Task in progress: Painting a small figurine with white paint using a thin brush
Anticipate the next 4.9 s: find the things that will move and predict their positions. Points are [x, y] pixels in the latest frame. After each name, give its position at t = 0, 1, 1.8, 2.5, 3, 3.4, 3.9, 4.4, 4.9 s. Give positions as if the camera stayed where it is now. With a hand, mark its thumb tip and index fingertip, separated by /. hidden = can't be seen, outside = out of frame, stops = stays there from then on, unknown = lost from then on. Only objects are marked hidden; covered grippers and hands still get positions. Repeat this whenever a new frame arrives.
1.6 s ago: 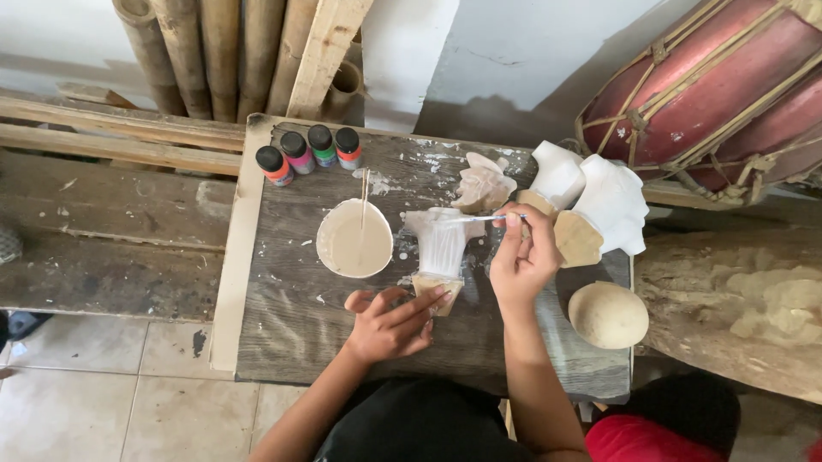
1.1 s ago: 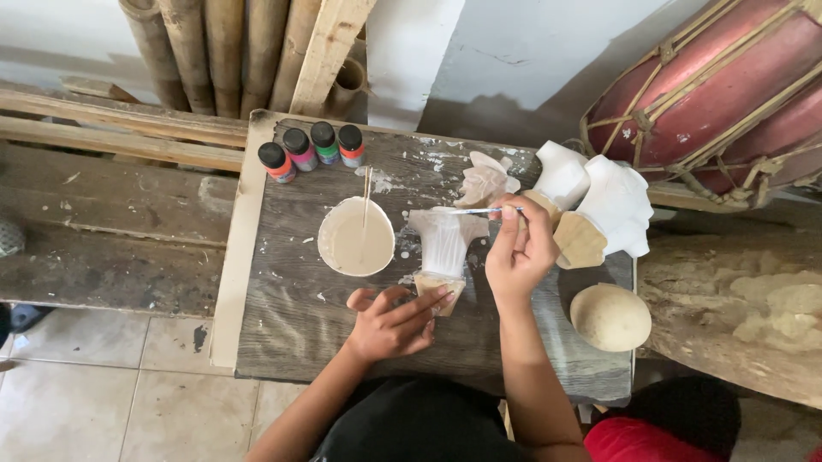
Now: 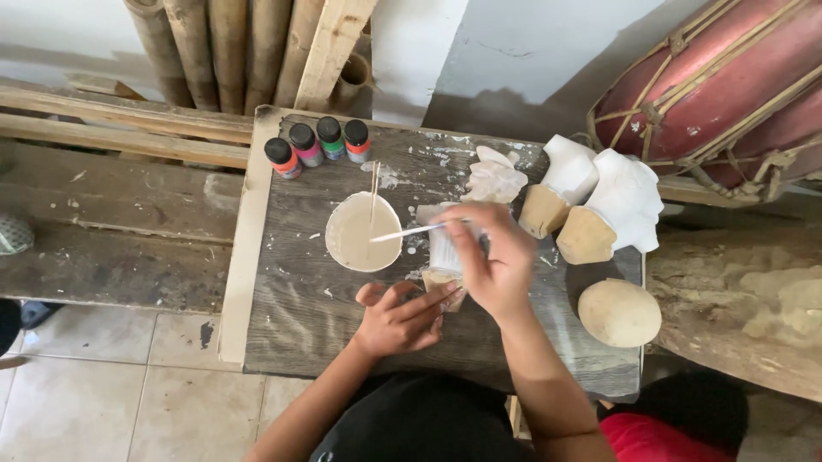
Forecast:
thin white paintbrush with blue end: [419, 230] [403, 226] [503, 248] [504, 259] [510, 232] [501, 267] [502, 233] [508, 268] [519, 248]
right hand: [455, 219]/[442, 213] [436, 213]/[424, 210] [557, 238]/[550, 239] [548, 251]/[540, 251] [561, 236]/[552, 233] [550, 265]/[540, 264] [552, 239]/[542, 237] [561, 273]/[554, 273] [568, 256]/[563, 252]

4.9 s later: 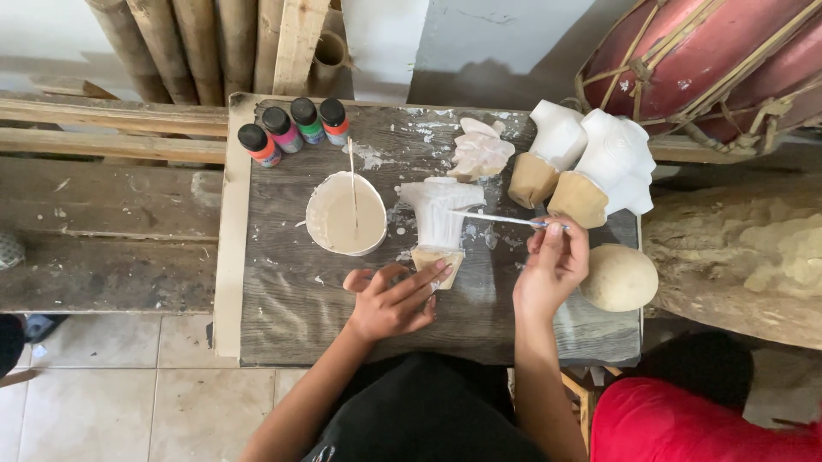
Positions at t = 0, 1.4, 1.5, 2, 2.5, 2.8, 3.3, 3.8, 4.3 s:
thin white paintbrush with blue end: [507, 219] [510, 222] [507, 234] [508, 213] [501, 209] [495, 225] [487, 221] [486, 221] [497, 208]
right hand: [559, 223]/[552, 219] [562, 230]/[557, 226] [557, 240]/[551, 238] [556, 220]/[551, 217] [554, 219]/[547, 213] [548, 231]/[540, 227] [541, 220]/[532, 218] [539, 218]/[529, 216] [547, 215]/[540, 213]

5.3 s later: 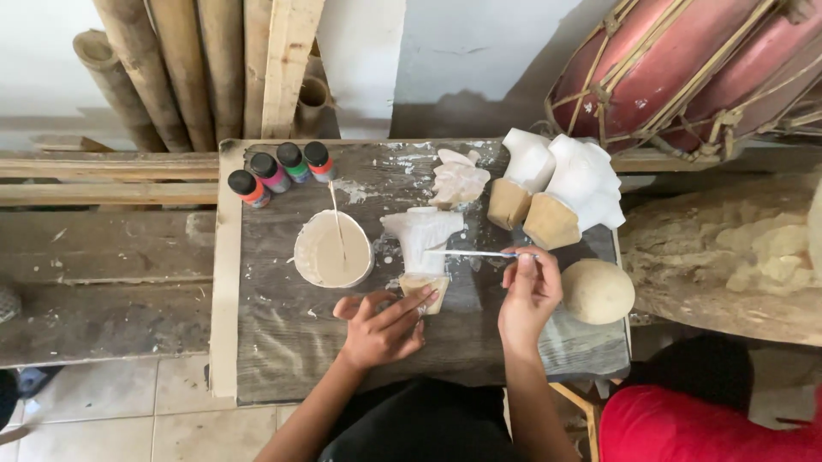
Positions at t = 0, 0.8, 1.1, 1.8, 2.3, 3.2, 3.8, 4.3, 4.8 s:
thin white paintbrush with blue end: [479, 253] [478, 258] [477, 253] [483, 231] [483, 253] [490, 232] [490, 261] [492, 240] [484, 246]
right hand: [528, 254]/[519, 252] [528, 255]/[519, 254] [527, 252]/[518, 251] [532, 238]/[525, 234] [531, 252]/[525, 249] [539, 236]/[532, 234] [540, 264]/[534, 261] [541, 247]/[533, 245] [538, 254]/[531, 251]

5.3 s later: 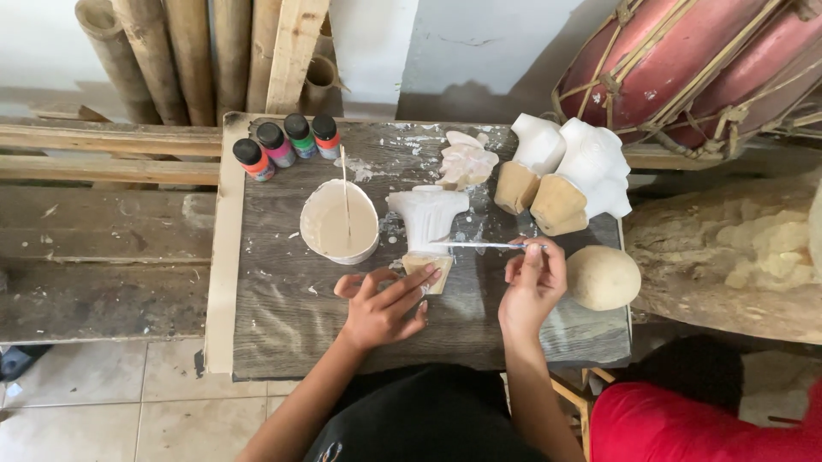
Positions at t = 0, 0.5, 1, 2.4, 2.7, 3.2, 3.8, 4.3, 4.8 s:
thin white paintbrush with blue end: [484, 245] [483, 236] [490, 214] [494, 222] [500, 212] [488, 214] [491, 250] [496, 250] [498, 248]
right hand: [537, 245]/[531, 244] [534, 234]/[524, 234] [544, 221]/[536, 218] [545, 225]/[538, 222] [548, 221]/[540, 218] [542, 219]/[534, 216] [542, 248]/[536, 247] [551, 246]/[544, 244] [551, 243]/[543, 243]

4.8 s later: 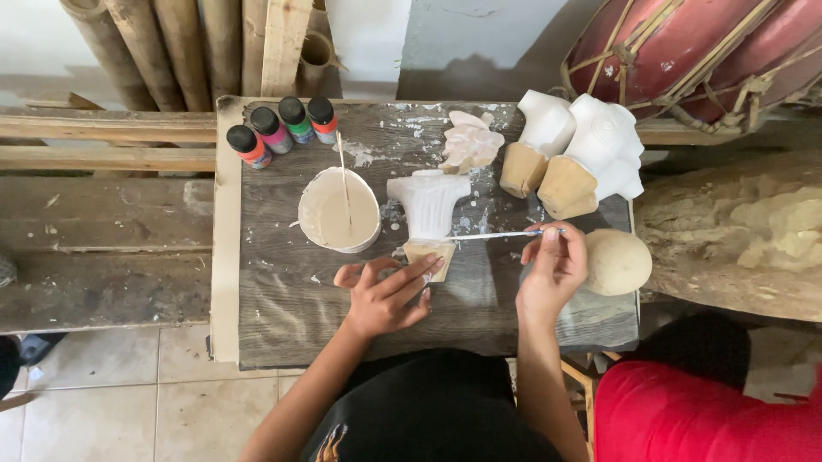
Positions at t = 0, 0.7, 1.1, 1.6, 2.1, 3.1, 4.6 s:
thin white paintbrush with blue end: [502, 235] [486, 231] [478, 230] [503, 235] [504, 237] [511, 240] [527, 247]
right hand: [558, 229]/[549, 229] [536, 220]/[525, 219] [527, 217]/[517, 216] [555, 226]/[545, 222] [557, 231]/[548, 228] [571, 236]/[560, 234] [584, 252]/[576, 251]

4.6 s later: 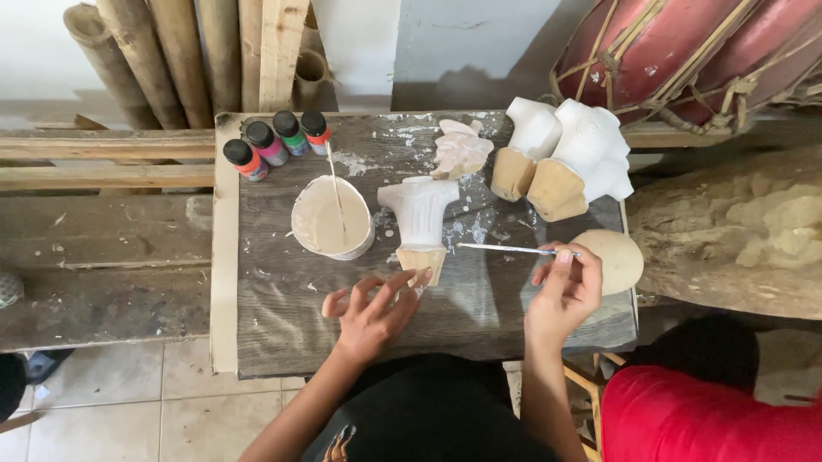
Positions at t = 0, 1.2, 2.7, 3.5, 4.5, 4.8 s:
thin white paintbrush with blue end: [516, 249] [485, 221] [477, 212] [475, 205] [474, 213] [472, 221]
left hand: [415, 296]/[415, 296] [412, 290]/[412, 296] [413, 287]/[413, 284] stops
right hand: [572, 251]/[564, 250] [536, 219]/[526, 218] [519, 210]/[505, 209] [515, 207]/[501, 204] [516, 216]/[501, 211] [516, 225]/[501, 222]

